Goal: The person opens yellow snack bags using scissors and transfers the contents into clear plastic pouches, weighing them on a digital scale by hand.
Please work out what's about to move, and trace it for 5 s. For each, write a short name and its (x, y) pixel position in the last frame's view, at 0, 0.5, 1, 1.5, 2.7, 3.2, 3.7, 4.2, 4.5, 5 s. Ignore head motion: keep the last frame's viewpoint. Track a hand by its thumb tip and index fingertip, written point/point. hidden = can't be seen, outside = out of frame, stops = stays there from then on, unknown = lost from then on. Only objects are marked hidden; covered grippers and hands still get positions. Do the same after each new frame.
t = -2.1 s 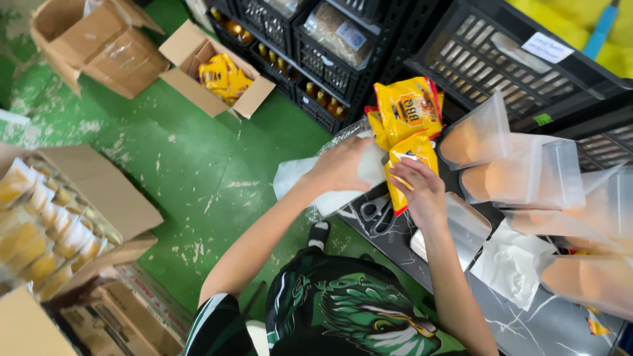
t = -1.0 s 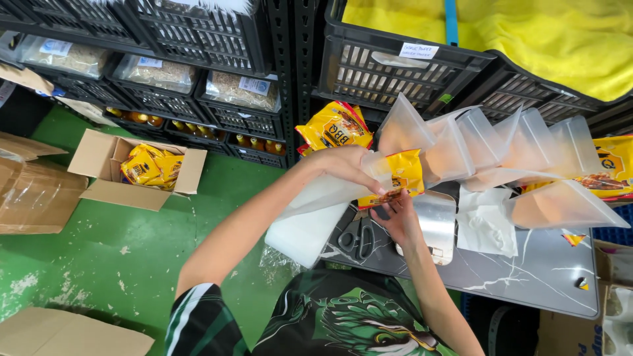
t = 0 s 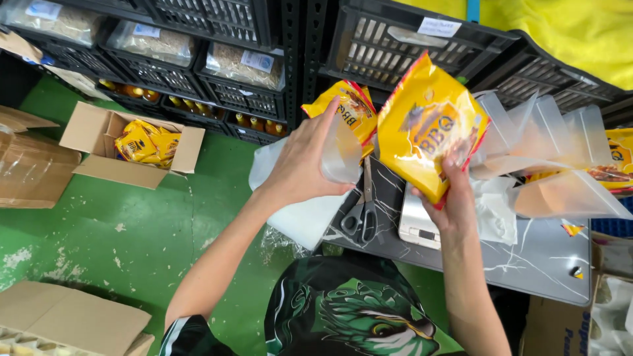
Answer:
yellow BBQ snack bag: (430, 129) (431, 116) (412, 102) (380, 124) (370, 139) (375, 140) (369, 129) (370, 126) (376, 130) (377, 122)
clear plastic pouch: (315, 158) (320, 155) (346, 148) (344, 162) (345, 178) (346, 178) (348, 175) (347, 172) (348, 172) (351, 166)
left hand: (355, 192)/(339, 97) (381, 165)/(348, 95) (388, 157)/(331, 104) (374, 169)/(325, 129) (375, 183)/(323, 146) (374, 181)/(323, 146) (377, 175)/(322, 144) (380, 175)/(323, 144) (379, 173)/(324, 142) (383, 167)/(330, 139)
right hand: (448, 156)/(437, 145) (436, 153)/(470, 113) (421, 150)/(450, 103) (397, 161)/(414, 129) (395, 163)/(418, 169) (397, 160)/(414, 168) (391, 161)/(415, 163) (394, 153)/(423, 157) (403, 156)/(433, 160) (407, 151)/(430, 147)

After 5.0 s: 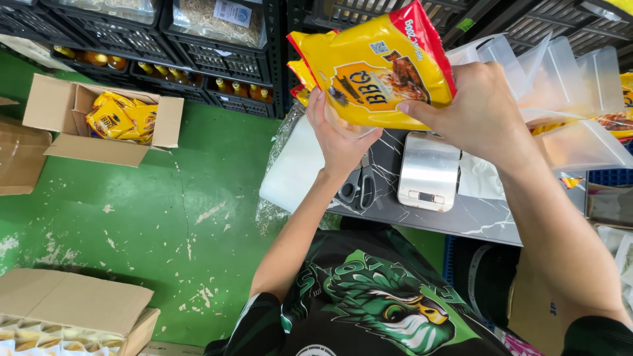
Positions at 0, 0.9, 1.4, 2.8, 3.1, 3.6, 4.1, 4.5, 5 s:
yellow BBQ snack bag: (374, 72) (362, 76) (370, 75) (357, 88) (357, 88) (361, 93) (433, 115) (446, 123) (492, 144)
clear plastic pouch: (346, 126) (343, 124) (347, 125) (349, 143) (351, 141) (353, 144) (347, 129) (353, 129) (425, 150)
left hand: (381, 126)/(321, 95) (378, 120)/(315, 94) (382, 120)/(318, 94) (385, 141)/(320, 111) (385, 143)/(321, 112) (386, 144)/(325, 112) (393, 130)/(345, 113) (405, 128)/(371, 115) (456, 145)/(433, 124)
right hand: (410, 105)/(435, 98) (403, 99)/(436, 101) (400, 104)/(439, 99) (391, 112)/(430, 101) (392, 118)/(424, 104) (390, 123)/(429, 114) (436, 142)/(448, 126) (453, 143)/(461, 130) (506, 158)/(529, 171)

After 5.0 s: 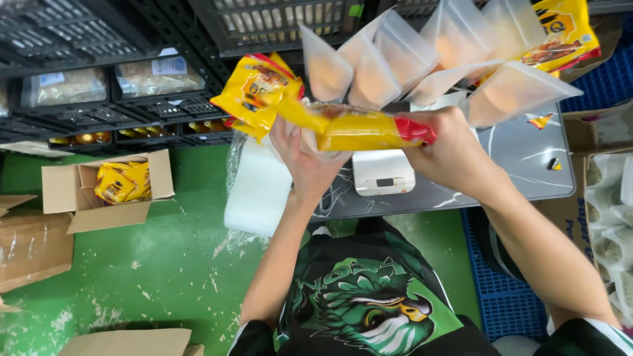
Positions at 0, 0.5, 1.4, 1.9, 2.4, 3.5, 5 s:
yellow BBQ snack bag: (358, 129) (487, 78) (619, 12) (581, 18) (547, 36) (525, 44) (540, 56)
clear plastic pouch: (321, 146) (391, 136) (395, 142) stops
left hand: (355, 131)/(297, 126) (435, 136)/(379, 110) (423, 169)/(378, 143) (398, 168)/(343, 148) (369, 171)/(319, 164) (369, 178)/(319, 167) (337, 169)/(337, 164)
right hand: (396, 132)/(419, 138) (470, 118)/(470, 102) (585, 45)/(585, 43) outside (508, 67)/(516, 30) (499, 68)/(505, 41) (559, 111)/(550, 111)

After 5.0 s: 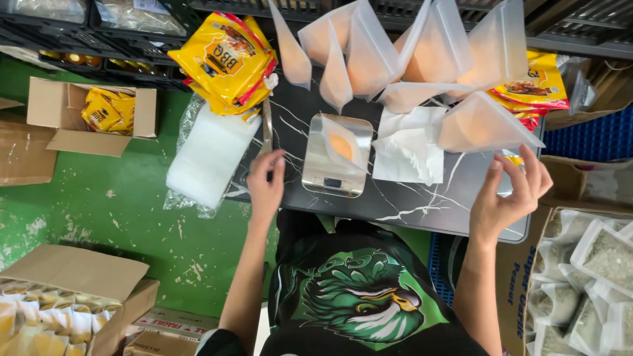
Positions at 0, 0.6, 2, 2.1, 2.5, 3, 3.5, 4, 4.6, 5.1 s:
yellow BBQ snack bag: (224, 57) (209, 61) (182, 150) (189, 150) (199, 165) (145, 148) (162, 177) (147, 163) (184, 149) (182, 144)
gray-handled scissors: (267, 143) (267, 143) (267, 143) (267, 143) (267, 143) (267, 143) (267, 143) (267, 143) (270, 152) (265, 184)
left hand: (276, 159)/(280, 153) (200, 61)/(194, 66) (178, 159)/(159, 127) (181, 163)/(166, 136) (188, 169)/(198, 143) (164, 172)/(160, 147) (170, 176)/(167, 175) (189, 180)/(184, 139) (148, 136)/(159, 134) (143, 123)/(158, 121)
right hand: (504, 161)/(497, 158) (300, 198)/(310, 194) (175, 146)/(169, 137) (183, 156)/(179, 140) (170, 156)/(166, 155) (114, 159)/(115, 168) (137, 175)/(147, 180) (130, 165)/(140, 172) (260, 178)/(263, 154) (260, 214)/(276, 190)

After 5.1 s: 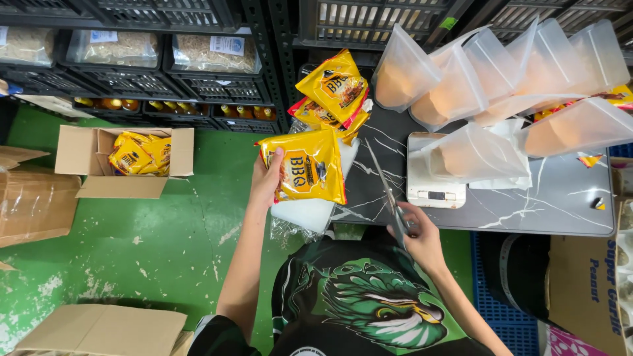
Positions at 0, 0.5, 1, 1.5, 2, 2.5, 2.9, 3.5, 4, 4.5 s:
yellow BBQ snack bag: (304, 167) (319, 180) (321, 178) (324, 180) (332, 180) (328, 180) (330, 182) (453, 142) outside (593, 158)
gray-handled scissors: (390, 198) (382, 200) (383, 200) (386, 203) (391, 207) (396, 195) (375, 168) stops
left hand: (285, 147)/(281, 147) (308, 149)/(300, 151) (314, 144)/(300, 149) (315, 149)/(308, 154) (323, 149)/(316, 155) (313, 148)/(312, 152) (301, 157)/(309, 152) (425, 170)/(407, 140) (548, 224)/(546, 166) (513, 171)/(484, 125)
right hand: (388, 229)/(397, 203) (381, 237)/(387, 200) (383, 235)/(387, 202) (388, 237)/(391, 206) (391, 241)/(394, 214) (391, 226)/(400, 201) (371, 198)/(377, 184) (439, 197)/(395, 165) outside/(607, 173) (624, 176)/(607, 155)

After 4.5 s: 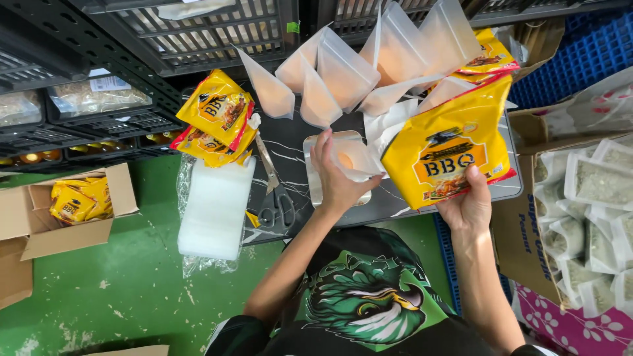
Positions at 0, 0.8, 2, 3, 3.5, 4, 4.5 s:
yellow BBQ snack bag: (450, 146) (438, 149) (443, 141) (443, 117) (438, 128) (434, 126) (451, 121)
left hand: (384, 172)/(332, 138) (387, 171)/(358, 127) (383, 171)/(339, 120) (320, 169)/(291, 137) (324, 163)/(298, 136) (384, 171)/(335, 134) (360, 153)/(359, 146)
right hand: (474, 162)/(464, 140) (443, 163)/(460, 138) (464, 144)/(459, 120) (453, 132)/(432, 121) (454, 145)/(429, 134) (434, 146)/(445, 127) (455, 141)/(455, 126)

